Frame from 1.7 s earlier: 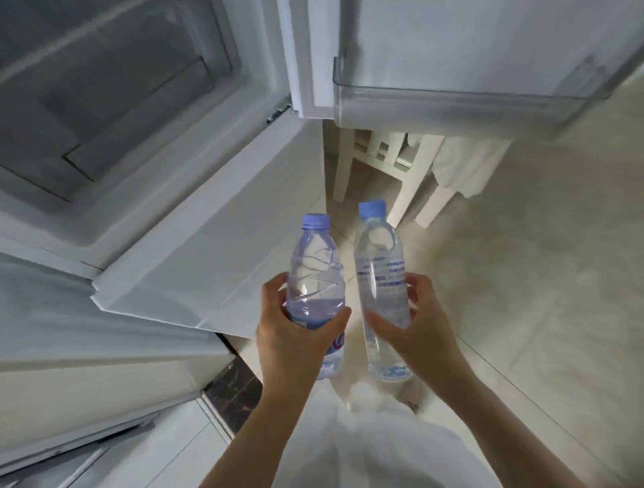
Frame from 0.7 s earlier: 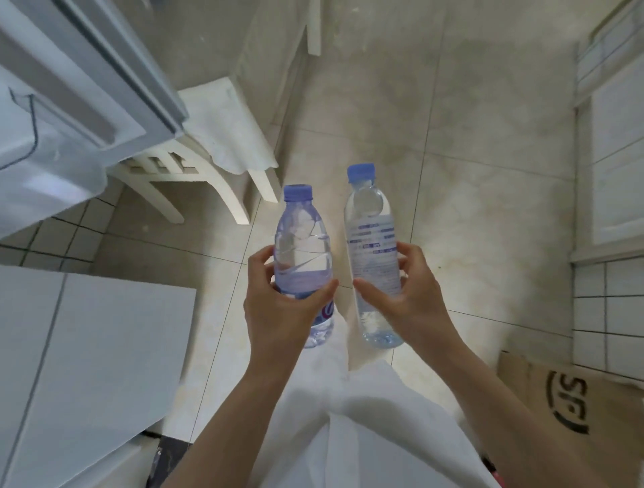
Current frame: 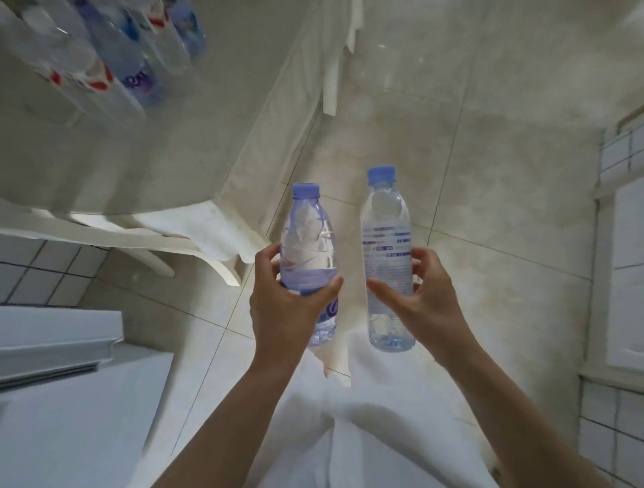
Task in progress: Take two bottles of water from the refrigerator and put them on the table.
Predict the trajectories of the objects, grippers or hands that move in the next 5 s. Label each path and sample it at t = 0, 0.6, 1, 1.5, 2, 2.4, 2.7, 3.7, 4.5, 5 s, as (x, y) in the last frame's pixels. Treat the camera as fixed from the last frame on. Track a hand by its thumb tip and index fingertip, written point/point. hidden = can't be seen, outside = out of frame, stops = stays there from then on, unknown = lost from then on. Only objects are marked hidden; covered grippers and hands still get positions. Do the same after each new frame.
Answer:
small blue-tinted water bottle with purple cap: (309, 266) (306, 168) (232, 99) (185, 29) outside outside (177, 2) (182, 19) (195, 21) (195, 21)
tall clear water bottle with light blue cap: (387, 260) (366, 119) (282, 50) outside outside outside (204, 1) stops
left hand: (344, 275)/(288, 246) (332, 172)/(280, 180) (262, 108)/(219, 115) (213, 44)/(181, 50) outside/(187, 13) (201, 11)/(165, 9) (204, 25)/outside (203, 39)/(178, 40) (320, 51)/(315, 34) (419, 113)/(410, 100)
right hand: (364, 281)/(393, 251) (360, 150)/(367, 119) (286, 83)/(292, 62) (236, 28)/outside (230, 0)/outside (213, 15)/outside (214, 30)/(204, 8) (221, 21)/(213, 1) outside/(293, 1) (378, 79)/(361, 89)

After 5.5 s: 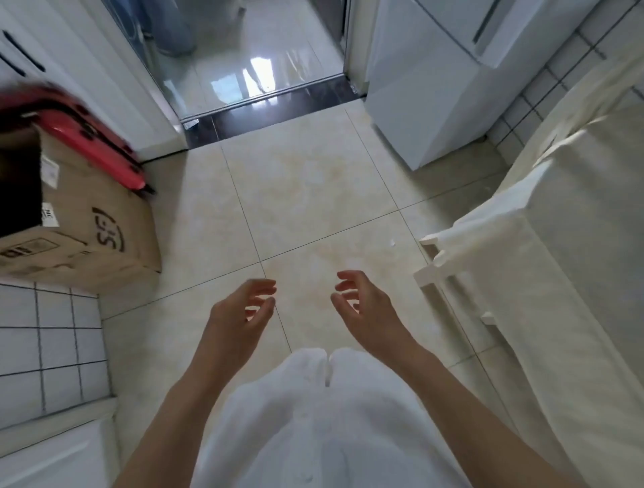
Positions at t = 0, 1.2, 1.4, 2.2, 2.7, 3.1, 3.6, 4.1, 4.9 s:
left hand: (271, 299)/(277, 286) (280, 23)/(286, 17) outside outside outside outside outside outside outside
right hand: (333, 291)/(337, 274) (317, 12)/(322, 11) outside outside outside outside outside outside outside

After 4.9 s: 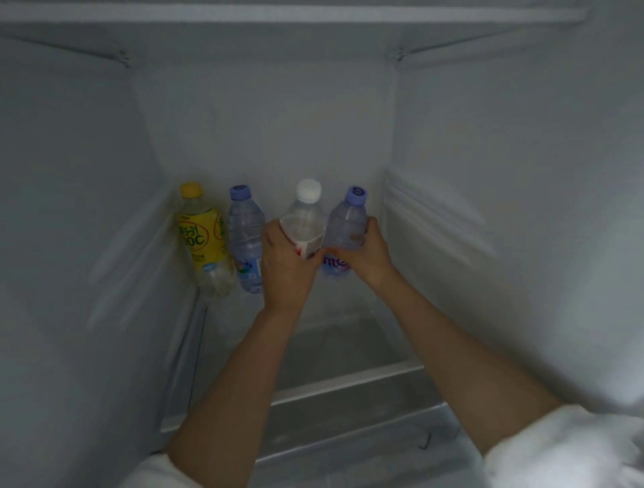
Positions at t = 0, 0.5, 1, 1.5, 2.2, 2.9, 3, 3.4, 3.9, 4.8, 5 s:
clear water bottle with white cap and red-white label: (304, 233) (283, 262) (289, 364) outside hidden hidden hidden hidden hidden outside outside
small blue-tinted water bottle with purple cap: (345, 231) (367, 244) (468, 403) hidden hidden hidden hidden hidden hidden outside outside
left hand: (325, 252)/(289, 230) (321, 277)/(265, 251) (344, 429)/(260, 352) outside unknown
right hand: (329, 243)/(348, 236) (344, 257)/(380, 231) (415, 431)/(498, 390) unknown

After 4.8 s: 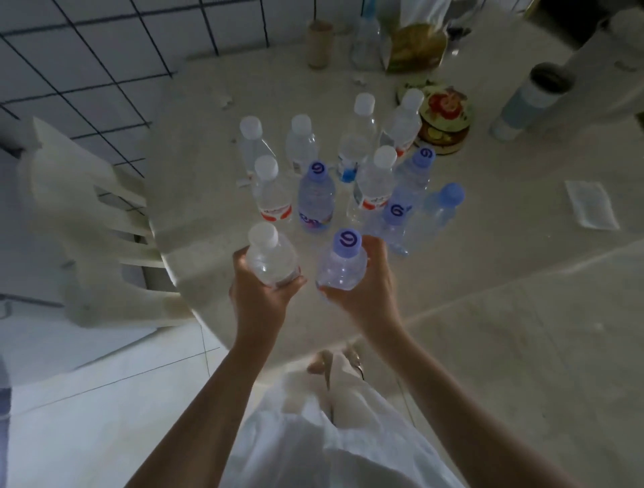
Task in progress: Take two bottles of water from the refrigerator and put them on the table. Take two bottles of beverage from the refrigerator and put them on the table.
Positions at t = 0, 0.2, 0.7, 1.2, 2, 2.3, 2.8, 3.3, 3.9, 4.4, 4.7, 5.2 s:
clear water bottle with white cap and red-white label: (274, 263) (273, 245) (288, 238) (285, 247) (287, 238) (287, 238) (287, 238) (287, 238) hidden hidden hidden hidden
small blue-tinted water bottle with purple cap: (342, 264) (328, 246) (329, 241) (328, 242) (326, 234) (326, 234) (326, 234) (326, 234) hidden hidden hidden hidden
left hand: (307, 278)/(260, 251) (305, 258)/(259, 233) (314, 250)/(279, 218) (306, 260)/(273, 232) (284, 290)/(275, 274) (305, 364)/(300, 351) outside outside outside outside outside outside
right hand: (320, 283)/(350, 255) (312, 254)/(330, 245) (312, 243)/(330, 227) (311, 249)/(333, 220) (341, 278)/(350, 252) (371, 342)/(370, 316) outside outside outside outside outside outside

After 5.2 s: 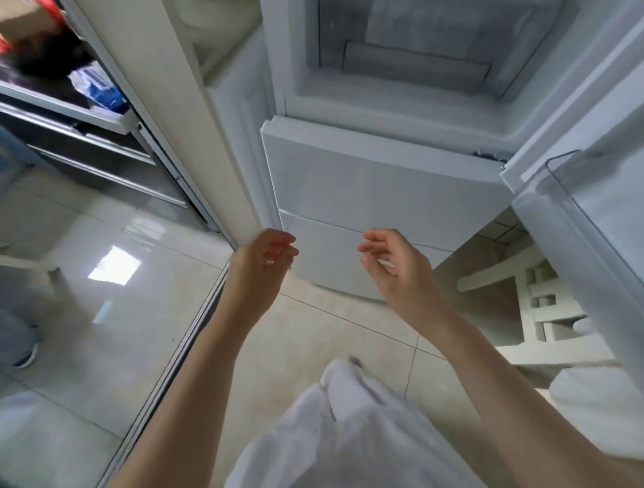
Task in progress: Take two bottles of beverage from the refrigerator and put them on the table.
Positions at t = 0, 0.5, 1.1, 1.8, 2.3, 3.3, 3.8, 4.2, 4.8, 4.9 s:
yellow-label drink bottle with yellow cap: hidden outside outside outside outside outside outside (393, 22) (389, 263) (402, 305)
small blue-tinted water bottle with purple cap: hidden outside outside outside outside outside outside (466, 53) (457, 338) (471, 397)
left hand: (288, 250)/(294, 242) (337, 80)/(345, 66) outside outside outside outside outside outside (392, 301)/(388, 260) (412, 359)/(405, 318)
right hand: (362, 254)/(362, 236) (398, 66)/(403, 51) outside outside outside outside outside (408, 17)/(464, 2) (406, 328)/(477, 341) (425, 393)/(496, 414)

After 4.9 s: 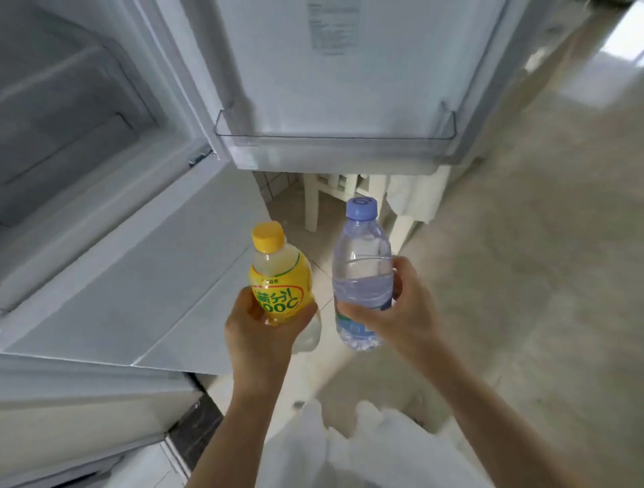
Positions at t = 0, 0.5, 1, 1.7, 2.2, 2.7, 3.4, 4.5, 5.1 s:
yellow-label drink bottle with yellow cap: (283, 289) (524, 272) (564, 184) (594, 91) (567, 60) (520, 41) (509, 48) (507, 55) (514, 46)
small blue-tinted water bottle with purple cap: (362, 275) (596, 297) outside outside (625, 43) (550, 25) (523, 37) stops
left hand: (314, 306)/(281, 295) (542, 297)/(510, 276) (573, 209)/(549, 192) (612, 102)/(575, 105) (578, 73)/(554, 69) (537, 46)/(508, 50) (515, 56)/(501, 47) (517, 62)/(495, 59) (532, 67)/(522, 61)
right hand: (338, 309)/(369, 267) (566, 312)/(585, 286) (619, 211)/(639, 205) outside (609, 64)/(624, 47) (544, 42)/(545, 32) (524, 58)/(516, 36) (523, 56)/(516, 40) (548, 53)/(544, 40)

